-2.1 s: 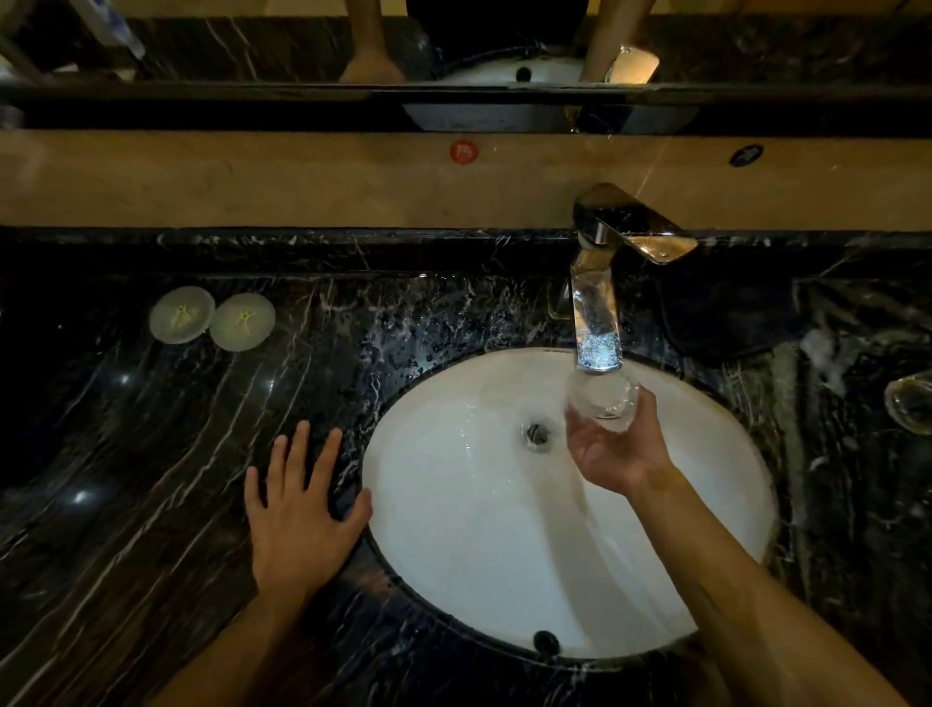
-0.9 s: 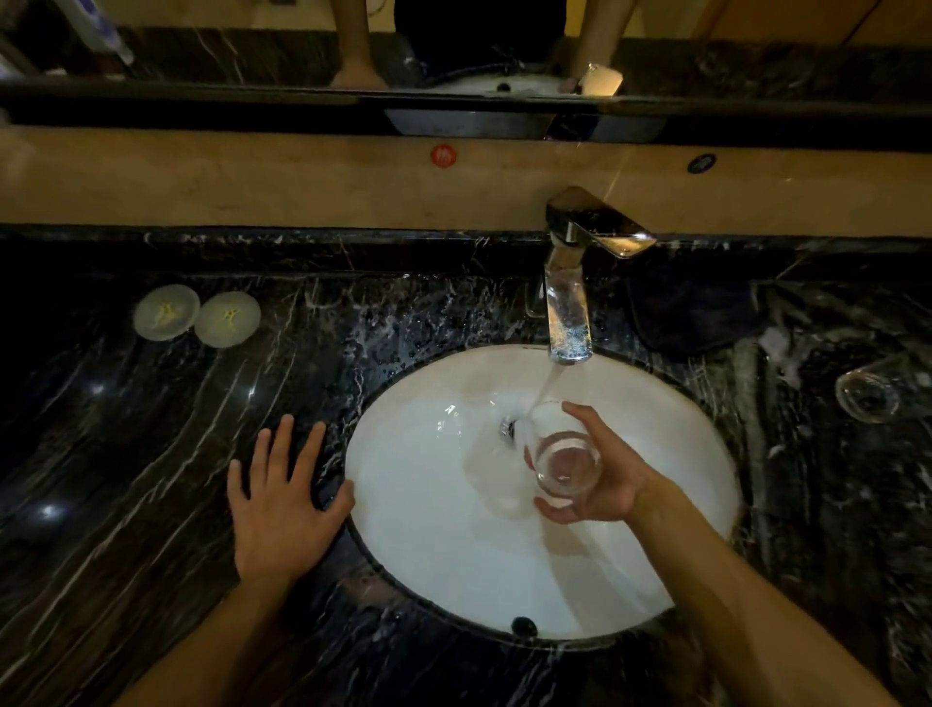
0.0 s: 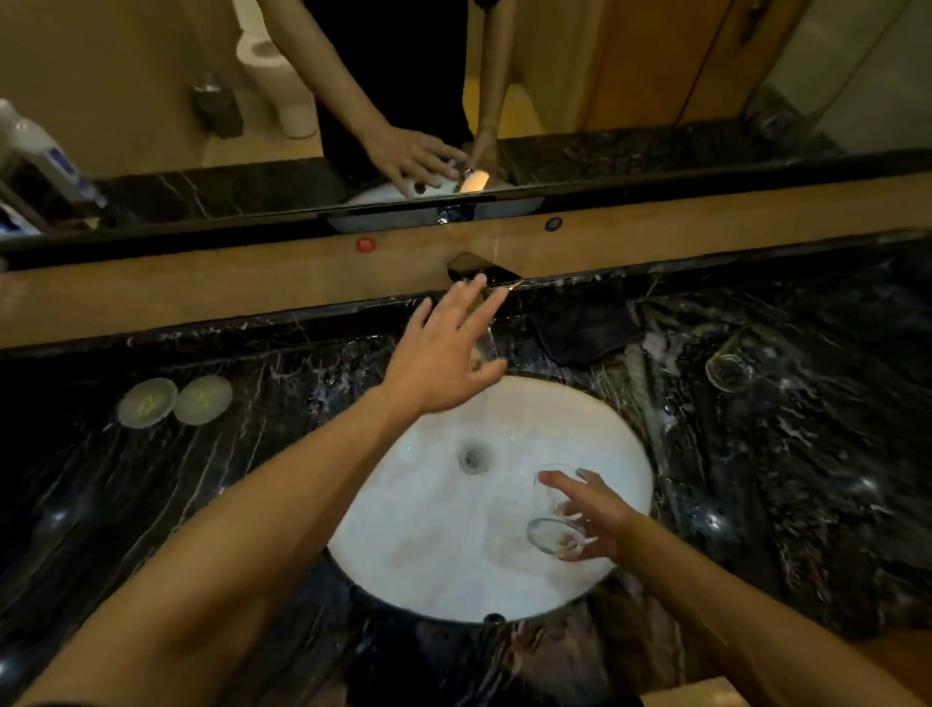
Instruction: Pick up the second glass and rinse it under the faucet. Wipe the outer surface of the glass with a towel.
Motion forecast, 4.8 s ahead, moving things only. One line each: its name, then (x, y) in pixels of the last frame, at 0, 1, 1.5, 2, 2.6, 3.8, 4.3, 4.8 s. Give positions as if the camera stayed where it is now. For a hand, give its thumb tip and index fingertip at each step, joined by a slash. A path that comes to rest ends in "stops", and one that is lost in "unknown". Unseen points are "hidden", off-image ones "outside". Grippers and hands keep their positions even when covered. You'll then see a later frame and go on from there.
clear drinking glass: (558, 513) (737, 509) (769, 475) (851, 420) (839, 427) hidden hidden hidden
clear drinking glass: (731, 367) (731, 367) (731, 367) (731, 367) (731, 367) (742, 354) (730, 368) (780, 400)
dark navy towel: (585, 327) (585, 327) (585, 327) (585, 327) (585, 327) (599, 320) (595, 302) (630, 352)
left hand: (505, 355)/(499, 283) (654, 560)/(627, 496) (714, 600)/(677, 526) (778, 604)/(733, 521) (776, 601)/(732, 520) (613, 350)/(602, 310) (593, 297)/(588, 296) (638, 316)/(623, 317)
right hand: (536, 473)/(566, 473) (700, 492)/(698, 503) (738, 469)/(715, 447) (826, 445)/(841, 388) (816, 451)/(834, 397) (722, 353)/(774, 334) (723, 365)/(758, 338) (799, 432)/(805, 356)

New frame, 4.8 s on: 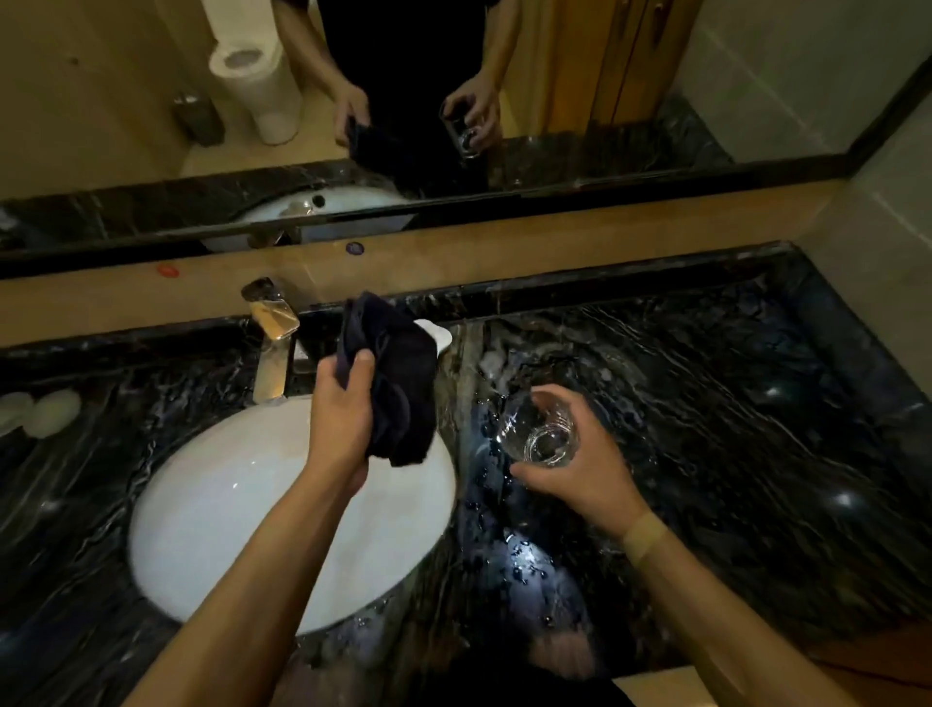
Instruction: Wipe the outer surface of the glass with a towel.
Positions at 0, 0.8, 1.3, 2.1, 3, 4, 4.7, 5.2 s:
clear drinking glass: (537, 430) (603, 506) (574, 505) (577, 468) (586, 466) (582, 503) (577, 450) (563, 440)
dark navy towel: (390, 379) (580, 512) (579, 516) (573, 486) (580, 474) (575, 509) (579, 465) (554, 450)
left hand: (361, 348)/(364, 347) (622, 594)/(595, 497) (606, 573)/(583, 550) (601, 522)/(591, 504) (614, 504)/(598, 457) (562, 536)/(598, 508) (593, 504)/(609, 462) (553, 496)/(576, 438)
right hand: (508, 467)/(528, 390) (593, 565)/(576, 459) (595, 566)/(536, 469) (583, 420)/(576, 468) (582, 418)/(561, 452) (562, 454)/(591, 508) (581, 406)/(569, 426) (592, 401)/(552, 405)

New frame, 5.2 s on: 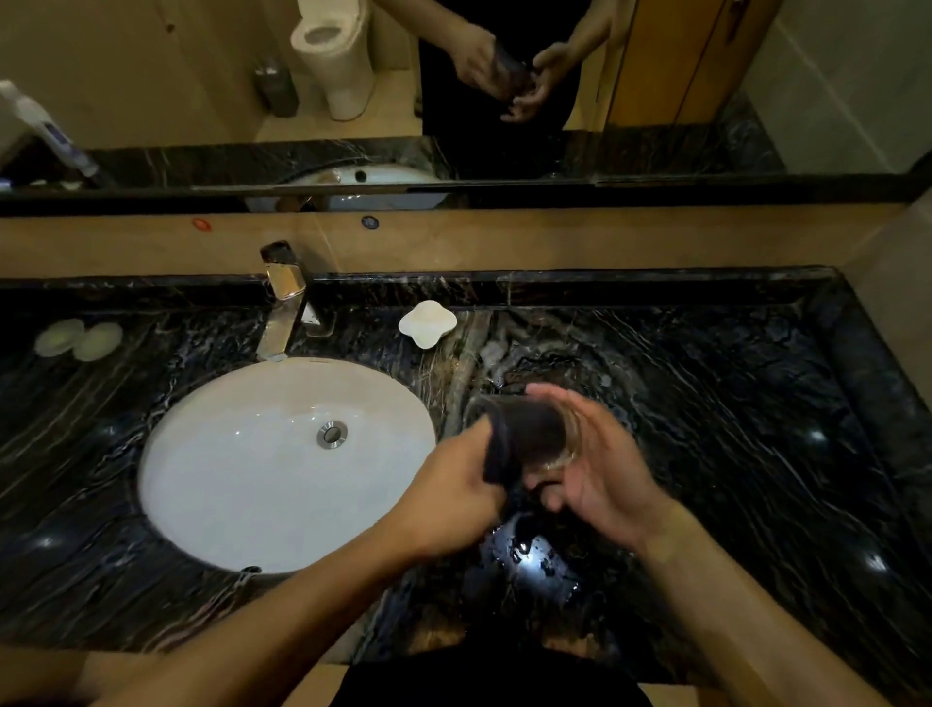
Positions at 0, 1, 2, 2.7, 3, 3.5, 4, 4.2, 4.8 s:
clear drinking glass: (530, 434) (524, 441) (523, 428) (523, 433) (518, 421) (524, 452) (546, 475) (557, 501) (550, 421)
dark navy towel: (513, 440) (502, 453) (496, 449) (506, 444) (500, 436) (501, 450) (523, 480) (526, 502) (487, 413)
left hand: (501, 483)/(533, 432) (509, 503)/(542, 433) (501, 487)/(541, 427) (475, 467)/(513, 435) (503, 478)/(544, 445) (475, 476)/(497, 465) (488, 506)/(489, 501) (482, 491)/(496, 503) (495, 455)/(493, 380)
right hand: (553, 396)/(517, 396) (539, 405)/(527, 394) (540, 392)/(533, 390) (530, 389)/(495, 399) (539, 382)/(523, 391) (513, 428)/(506, 410) (543, 543)/(499, 456) (569, 556)/(502, 512) (537, 407)/(549, 381)

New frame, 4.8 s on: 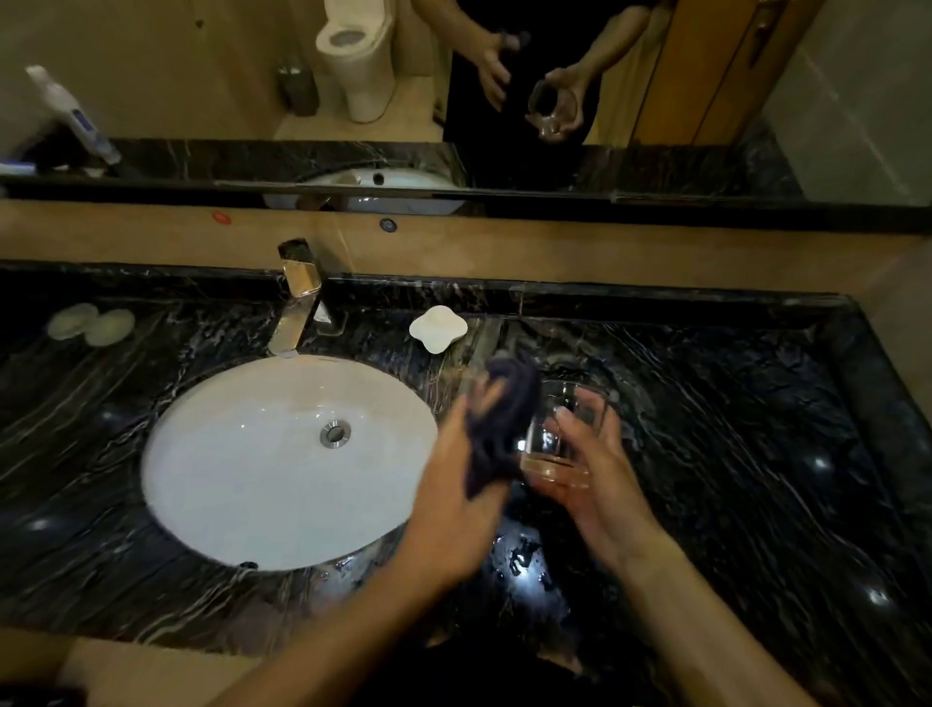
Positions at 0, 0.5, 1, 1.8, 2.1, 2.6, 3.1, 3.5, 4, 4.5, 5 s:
clear drinking glass: (561, 434) (561, 445) (525, 462) (546, 469) (533, 457) (546, 449) (528, 472) (529, 445) (536, 463) (531, 461) (539, 442)
dark navy towel: (499, 423) (530, 444) (490, 448) (500, 444) (501, 434) (508, 451) (486, 437) (484, 408) (489, 445) (489, 444) (508, 475)
left hand: (505, 465)/(507, 390) (547, 458)/(532, 413) (491, 410)/(525, 422) (501, 428)/(498, 416) (506, 422)/(504, 381) (517, 468)/(499, 411) (467, 395)/(488, 395) (484, 417)/(482, 381) (501, 472)/(488, 415) (467, 407)/(472, 401) (518, 496)/(499, 430)
right hand: (549, 419)/(561, 394) (541, 436)/(559, 406) (529, 431)/(529, 397) (566, 404)/(505, 407) (549, 390)/(511, 408) (560, 391)/(513, 401) (552, 395)/(517, 406) (496, 422)/(505, 417) (552, 414)/(514, 411) (564, 401)/(515, 435) (582, 388)/(514, 404)

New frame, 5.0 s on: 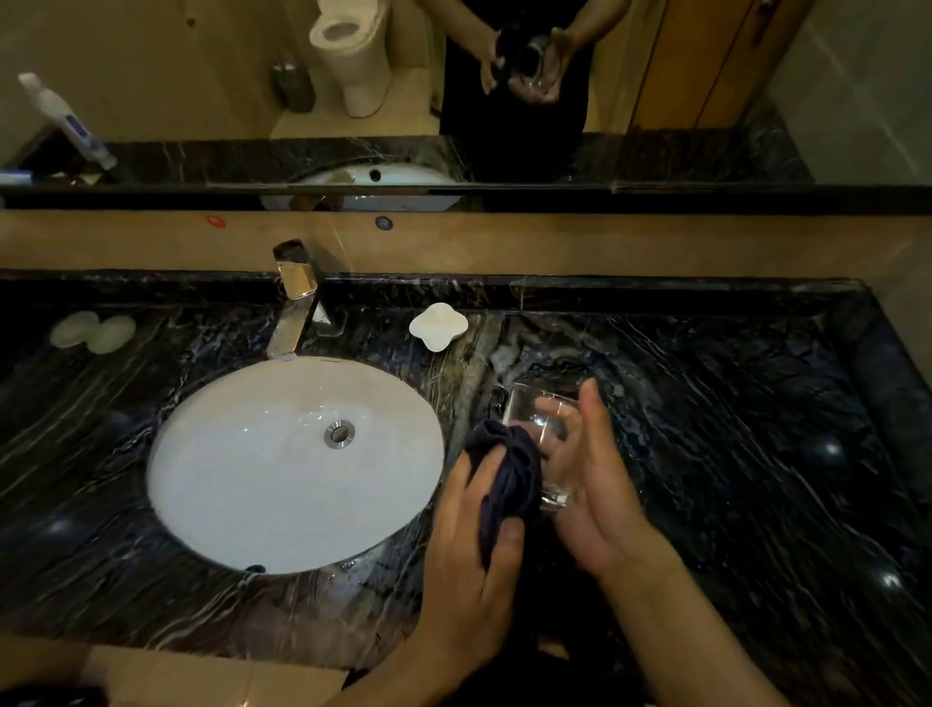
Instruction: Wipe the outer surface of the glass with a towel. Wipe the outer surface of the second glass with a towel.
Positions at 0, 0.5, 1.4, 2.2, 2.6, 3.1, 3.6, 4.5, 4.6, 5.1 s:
clear drinking glass: (540, 443) (523, 466) (529, 474) (533, 468) (518, 483) (528, 448) (525, 488) (621, 376) (618, 387) (617, 402)
dark navy towel: (508, 478) (479, 439) (480, 440) (481, 459) (487, 442) (469, 494) (463, 573) (477, 543) (480, 540) (495, 530)
left hand: (519, 500)/(498, 432) (465, 414)/(477, 403) (476, 433)/(479, 419) (489, 478)/(480, 429) (478, 422)/(490, 404) (478, 472)/(496, 458) (469, 510)/(505, 512) (481, 539)/(493, 517) (488, 538)/(494, 513) (501, 531)/(501, 517)
right hand: (583, 387)/(515, 405) (554, 407)/(515, 411) (570, 415)/(499, 426) (563, 408)/(491, 426) (520, 442)/(507, 430) (507, 450)/(539, 392) (478, 532)/(525, 427) (590, 405)/(626, 351) (589, 420)/(620, 367) (588, 435)/(622, 379)

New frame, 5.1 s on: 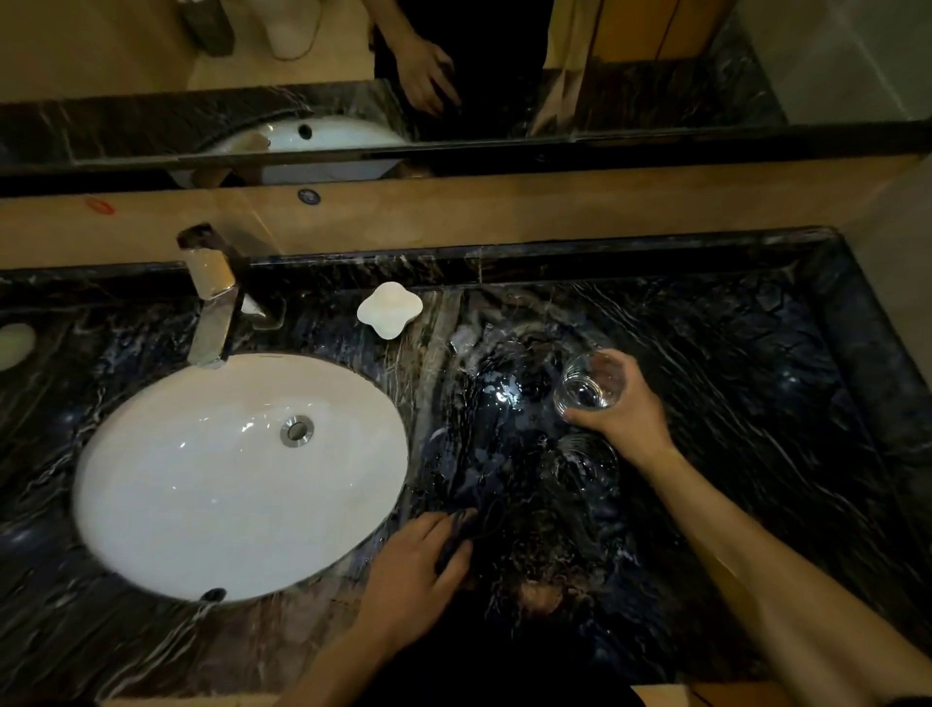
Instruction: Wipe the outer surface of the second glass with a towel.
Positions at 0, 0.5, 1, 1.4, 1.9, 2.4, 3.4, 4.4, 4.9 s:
clear drinking glass: (580, 465) (580, 465) (579, 467) (565, 479) (551, 498) (508, 529) (503, 491) (522, 496) (515, 492)
dark navy towel: (466, 536) (462, 532) (457, 522) (452, 501) (537, 486) (500, 537) (500, 504) (528, 516) (514, 503)
left hand: (471, 540)/(472, 517) (464, 531)/(472, 507) (456, 529)/(472, 515) (450, 489)/(459, 468) (528, 530)/(532, 476) (495, 545)/(510, 507) (540, 556)/(531, 457) (572, 551)/(566, 471) (519, 538)/(547, 475)
right hand: (559, 421)/(592, 357) (636, 409)/(638, 379) (536, 495)/(592, 434) (533, 516)/(569, 442) (503, 536)/(535, 457) (488, 566)/(476, 472) (534, 441)/(506, 442) (540, 435)/(520, 449) (529, 437)/(496, 457)

